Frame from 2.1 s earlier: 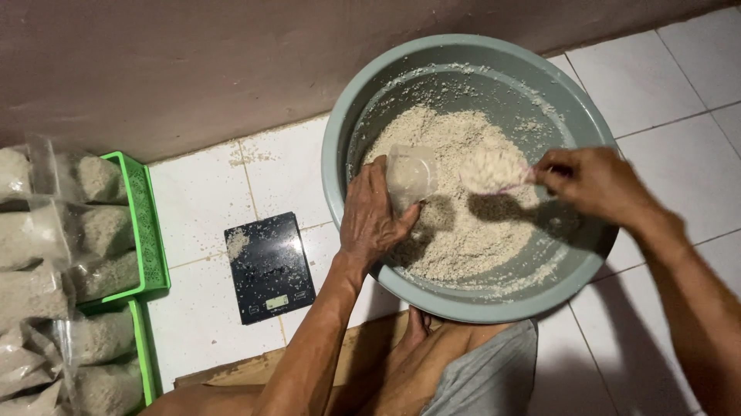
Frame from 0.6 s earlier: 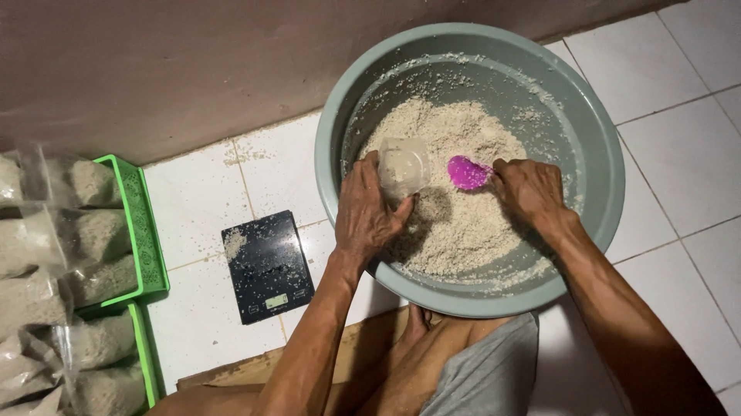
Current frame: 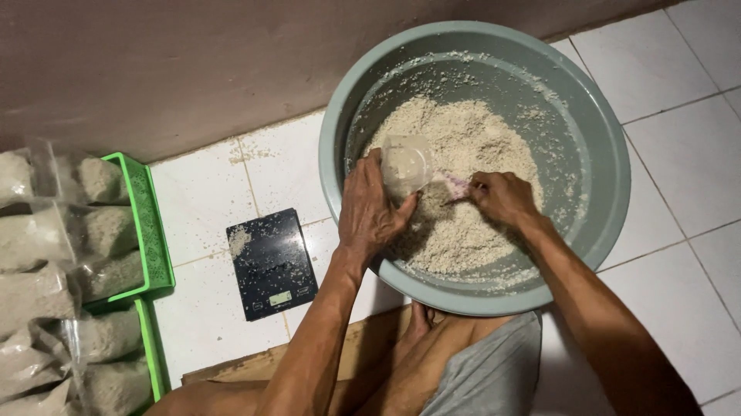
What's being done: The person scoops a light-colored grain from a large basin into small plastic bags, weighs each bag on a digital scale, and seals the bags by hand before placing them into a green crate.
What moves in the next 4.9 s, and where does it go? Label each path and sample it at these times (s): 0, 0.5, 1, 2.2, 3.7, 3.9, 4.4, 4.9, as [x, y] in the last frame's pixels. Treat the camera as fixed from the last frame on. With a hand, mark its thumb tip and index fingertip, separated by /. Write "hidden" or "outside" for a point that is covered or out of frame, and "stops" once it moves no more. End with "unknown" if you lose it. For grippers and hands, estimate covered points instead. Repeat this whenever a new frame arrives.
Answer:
purple plastic spoon: [465, 185] [528, 137] [439, 181] [495, 201] [486, 151] [507, 140] [500, 201] [586, 348]
right hand: [472, 195]/[471, 196] [526, 136]/[528, 138] [450, 173]/[451, 167] [497, 210]/[498, 213] [474, 159]/[483, 156] [502, 147]/[504, 147] [508, 216]/[500, 215] [442, 192]/[439, 161]

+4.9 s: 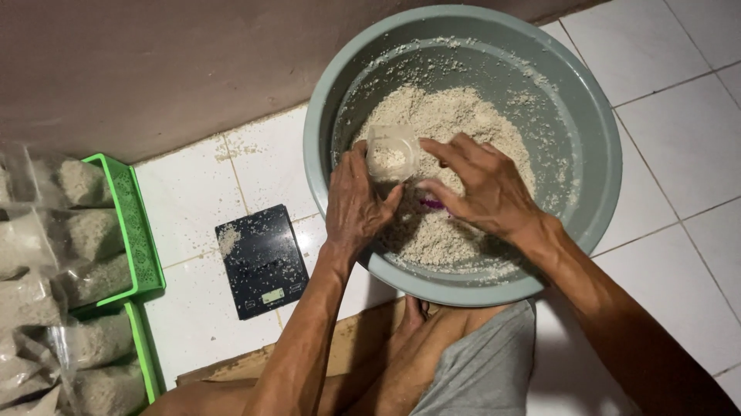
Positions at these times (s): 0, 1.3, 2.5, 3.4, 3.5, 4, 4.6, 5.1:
small clear plastic bag of grain: [390, 157] [441, 162] [477, 190] [471, 168] [473, 167] [463, 166] [452, 166] [458, 168]
left hand: [399, 192]/[365, 143] [427, 191]/[385, 155] [426, 177]/[403, 151] [481, 218]/[451, 174] [477, 218]/[445, 173] [487, 224]/[436, 159] [483, 212]/[429, 157] [470, 238]/[414, 152]
right hand: [427, 181]/[424, 150] [481, 146]/[483, 158] [505, 177]/[510, 185] [519, 191]/[516, 197] [520, 195]/[518, 197] [500, 175]/[495, 181] [489, 179]/[476, 184] [517, 169]/[501, 173]

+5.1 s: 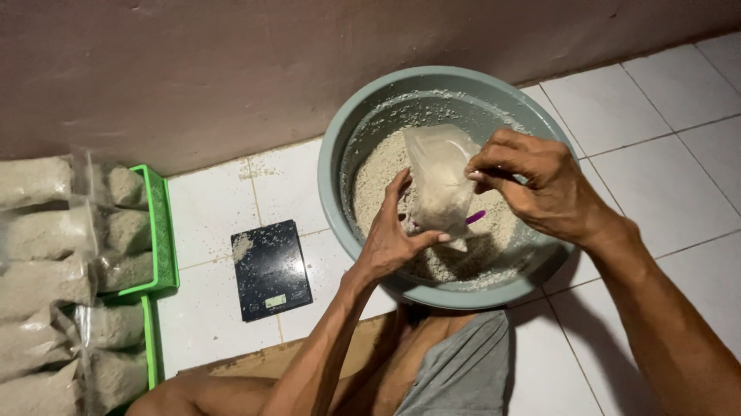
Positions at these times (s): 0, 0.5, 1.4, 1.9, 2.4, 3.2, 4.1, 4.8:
small clear plastic bag of grain: [441, 183] [394, 179] [241, 245] [243, 244] [236, 251] [244, 250] stops
left hand: [448, 236]/[406, 168] [406, 228]/[373, 181] [253, 267]/[236, 251] [257, 266]/[240, 250] [259, 265]/[234, 252] [206, 299]/[192, 296] [213, 283]/[205, 277] [214, 283]/[208, 278]
right hand: [478, 175]/[467, 177] [441, 169]/[432, 165] [268, 224]/[257, 231] [266, 232]/[258, 234] [253, 241]/[238, 233] [321, 248]/[317, 242] [321, 251]/[318, 242] [305, 244]/[312, 241]

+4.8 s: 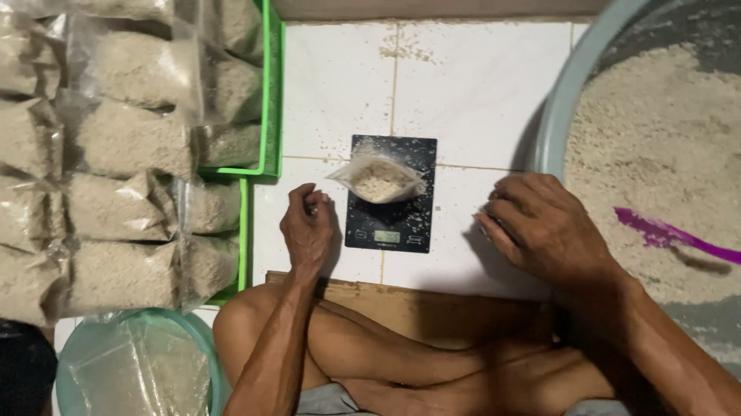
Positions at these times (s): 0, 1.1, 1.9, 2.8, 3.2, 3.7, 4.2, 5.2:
small clear plastic bag of grain: [379, 179] [379, 179] [379, 179] [379, 179] [379, 179] [379, 179] [375, 181] [397, 194]
left hand: [321, 197]/[314, 187] [318, 215]/[312, 205] [318, 225]/[314, 216] [328, 218]/[326, 210] [318, 209]/[318, 192] [323, 201]/[320, 170] [324, 192]/[324, 163] [347, 197]/[358, 187]
right hand: [478, 214]/[491, 212] [477, 207]/[491, 197] [481, 200]/[499, 192] [484, 213]/[500, 210] [474, 213]/[471, 191] [429, 204]/[425, 167] [417, 206]/[419, 165] [447, 197]/[436, 198]

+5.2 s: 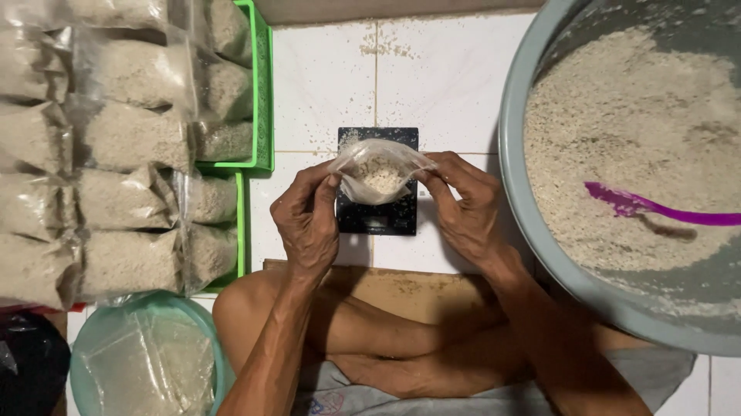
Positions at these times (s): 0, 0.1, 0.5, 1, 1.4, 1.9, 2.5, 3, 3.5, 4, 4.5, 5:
small clear plastic bag of grain: [379, 172] [380, 180] [406, 242] [409, 286] [410, 295] [451, 322] [496, 350] [494, 355] [464, 342] [450, 352] [446, 350] [439, 342]
left hand: [331, 175]/[341, 164] [330, 181]/[341, 170] [354, 244]/[368, 239] [346, 281]/[361, 279] [349, 286]/[369, 288] [461, 354]/[439, 289] [482, 353]/[478, 345] [479, 350]/[468, 357] [455, 335]/[459, 340] [431, 349]/[432, 350] [429, 342]/[430, 349] [410, 346]/[413, 352]
right hand: [423, 172]/[413, 173] [429, 179]/[418, 181] [454, 250]/[442, 247] [479, 288]/[465, 292] [468, 283]/[460, 276] [487, 320]/[482, 327] [529, 330]/[523, 332] [520, 341]/[513, 340] [481, 341]/[479, 344] [461, 353]/[465, 351] [447, 349]/[450, 356] [457, 336]/[461, 335]

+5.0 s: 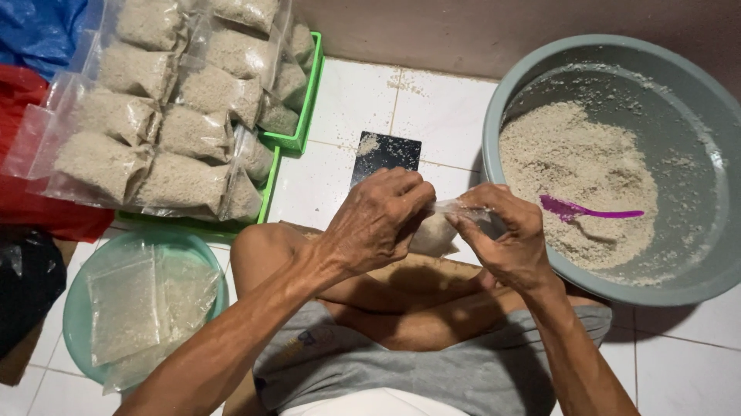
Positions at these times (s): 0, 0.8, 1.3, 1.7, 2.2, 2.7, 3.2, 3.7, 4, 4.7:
small clear plastic bag of grain: [438, 228] [442, 227] [441, 225] [435, 225] [423, 212] [419, 214] [417, 214] [400, 206] [388, 208] [366, 196]
left hand: [423, 209]/[425, 212] [414, 208]/[413, 212] [406, 204]/[408, 209] [417, 210]/[420, 208] [400, 198]/[407, 192] [407, 204]/[409, 196] [408, 204]/[409, 198] [387, 200]/[386, 202] [366, 197]/[373, 181] [370, 235]/[352, 182]
right hand: [452, 214]/[455, 210] [461, 210]/[466, 212] [470, 209]/[474, 211] [465, 211]/[467, 210] [470, 202]/[469, 204] [448, 207]/[453, 200] [440, 211]/[441, 202] [416, 205]/[413, 190] [418, 195]/[418, 186] [405, 164]/[399, 157]

